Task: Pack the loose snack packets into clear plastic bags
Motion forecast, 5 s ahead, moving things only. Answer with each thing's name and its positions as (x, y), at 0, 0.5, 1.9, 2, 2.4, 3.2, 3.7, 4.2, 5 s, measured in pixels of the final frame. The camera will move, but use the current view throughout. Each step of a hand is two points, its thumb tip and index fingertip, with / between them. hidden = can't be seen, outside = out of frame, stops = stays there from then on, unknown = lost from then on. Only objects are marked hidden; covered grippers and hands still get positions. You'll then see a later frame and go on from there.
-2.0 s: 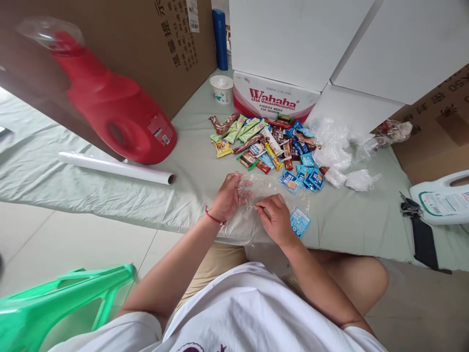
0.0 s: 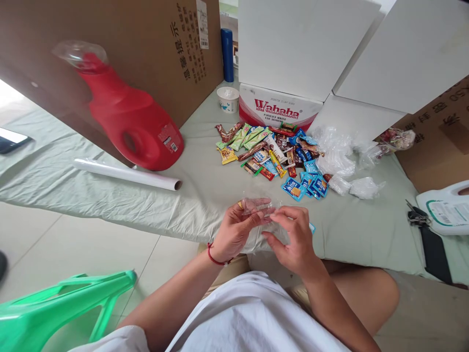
clear plastic wrap sheet: (262, 213) (268, 214) (277, 221) (277, 221) (273, 231) (268, 237) (270, 234) (263, 232) (254, 212)
left hand: (265, 213)/(257, 217) (256, 213)/(260, 206) (280, 215)/(277, 214) (277, 212)/(278, 212) (271, 213)/(271, 216) (266, 209)/(261, 206) (265, 201)/(254, 220) (223, 192)/(224, 213) (238, 177)/(235, 192)
right hand: (268, 230)/(270, 217) (276, 220)/(270, 218) (288, 209)/(277, 202) (287, 210)/(276, 203) (291, 211)/(280, 210) (279, 219)/(270, 221) (284, 212)/(284, 210) (310, 205)/(309, 210) (283, 227)/(275, 216)

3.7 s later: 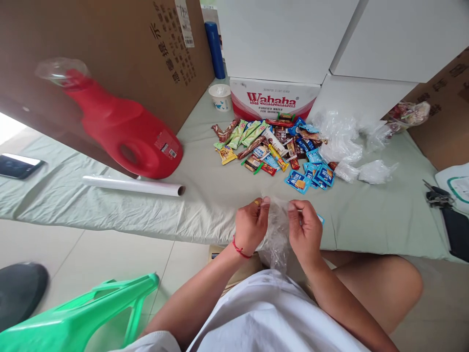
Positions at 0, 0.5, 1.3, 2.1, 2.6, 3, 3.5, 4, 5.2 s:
clear plastic wrap sheet: (276, 231) (269, 229) (259, 209) (263, 204) (258, 209) (264, 214) (262, 208) (275, 214) (272, 219)
yellow snack bar: (277, 156) (277, 156) (277, 156) (277, 156) (277, 156) (277, 156) (277, 156) (277, 156) (301, 152)
left hand: (268, 198)/(259, 218) (224, 193)/(228, 213) (240, 175)/(239, 190) (242, 175)/(241, 190) unknown
right hand: (289, 207)/(288, 205) (316, 197)/(316, 202) (290, 222)/(281, 211) (252, 234)/(248, 225) (231, 260)/(229, 234) (233, 255)/(233, 235) (238, 255)/(235, 230) (240, 265)/(237, 240) (298, 158)/(300, 159)

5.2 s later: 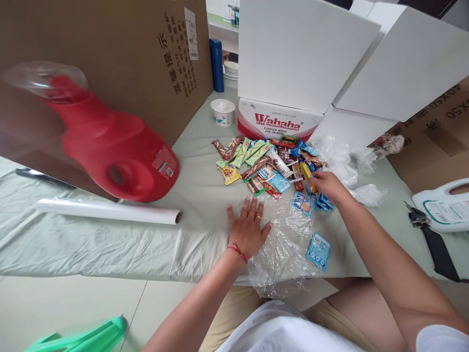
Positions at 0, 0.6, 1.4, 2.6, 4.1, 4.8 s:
clear plastic wrap sheet: (282, 246) (281, 245) (283, 251) (271, 244) (269, 253) (269, 248)
yellow snack bar: (307, 175) (288, 146) (279, 215) (283, 223) (256, 224) (266, 222)
white snack bar: (279, 162) (282, 150) (282, 230) (286, 233) (260, 235) (269, 237)
left hand: (271, 222)/(264, 203) (271, 222)/(264, 202) (253, 220)/(261, 200) (235, 242)/(250, 212) (239, 257)/(250, 214) unknown
right hand: (304, 181)/(304, 180) (285, 160)/(291, 153) (284, 223)/(279, 219) (294, 236)/(283, 218) (264, 243)/(256, 220) (265, 166)/(264, 168)

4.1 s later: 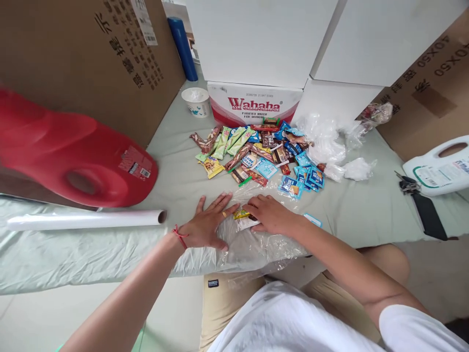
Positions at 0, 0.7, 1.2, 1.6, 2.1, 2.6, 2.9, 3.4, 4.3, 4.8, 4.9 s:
clear plastic wrap sheet: (260, 240) (257, 234) (256, 230) (255, 229) (258, 230) (259, 232) (260, 236) (261, 236) (258, 234) (259, 238) (259, 239)
red snack bars: hidden hidden hidden hidden hidden (288, 150) (248, 174) (255, 169) (263, 183) (253, 216) (255, 215)
right hand: (254, 231)/(244, 210) (247, 155)/(247, 157) (224, 150)/(218, 147) (286, 148)/(280, 148) (291, 165)/(292, 167) (286, 158)/(290, 162) (248, 184)/(252, 175) (255, 175)/(262, 172) (270, 190)/(264, 187) (261, 217)/(254, 213) (263, 218)/(255, 212)

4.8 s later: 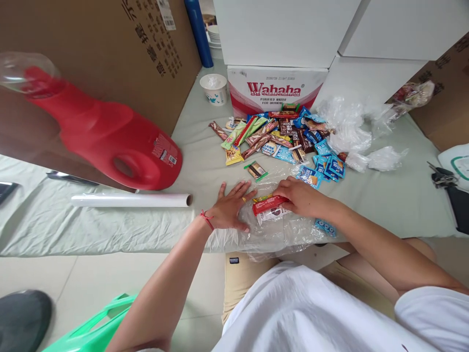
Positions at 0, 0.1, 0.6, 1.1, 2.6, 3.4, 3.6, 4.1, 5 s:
clear plastic wrap sheet: (278, 222) (278, 223) (278, 219) (276, 217) (273, 198) (259, 212) (265, 211) (276, 207) (285, 208)
white snack bar: (273, 213) (273, 213) (273, 213) (273, 213) (280, 209) (263, 218) (265, 217) (272, 215) (286, 213)
red snack bars: (270, 203) (271, 203) (274, 201) (273, 202) (277, 200) (265, 206) (266, 206) (274, 204) (283, 203)
right hand: (280, 204)/(272, 200) (281, 204)/(273, 199) (297, 213)/(287, 201) (311, 241)/(302, 240) (272, 176)/(270, 177) (284, 217)/(265, 216) (285, 218)/(266, 218) (284, 223)/(272, 223) (289, 196)/(291, 199)

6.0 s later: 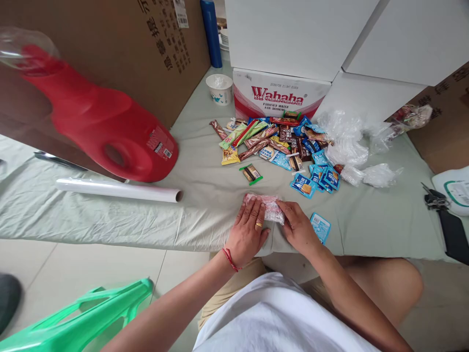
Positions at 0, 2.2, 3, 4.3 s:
clear plastic wrap sheet: (267, 208) (409, 140) stops
red snack bars: (267, 203) (411, 141) stops
small folded clear plastic wad: (352, 175) (355, 174) (361, 189) (299, 214)
right hand: (287, 222)/(276, 201) (363, 181)/(362, 170) (364, 197)/(362, 198) (299, 220)/(296, 220)

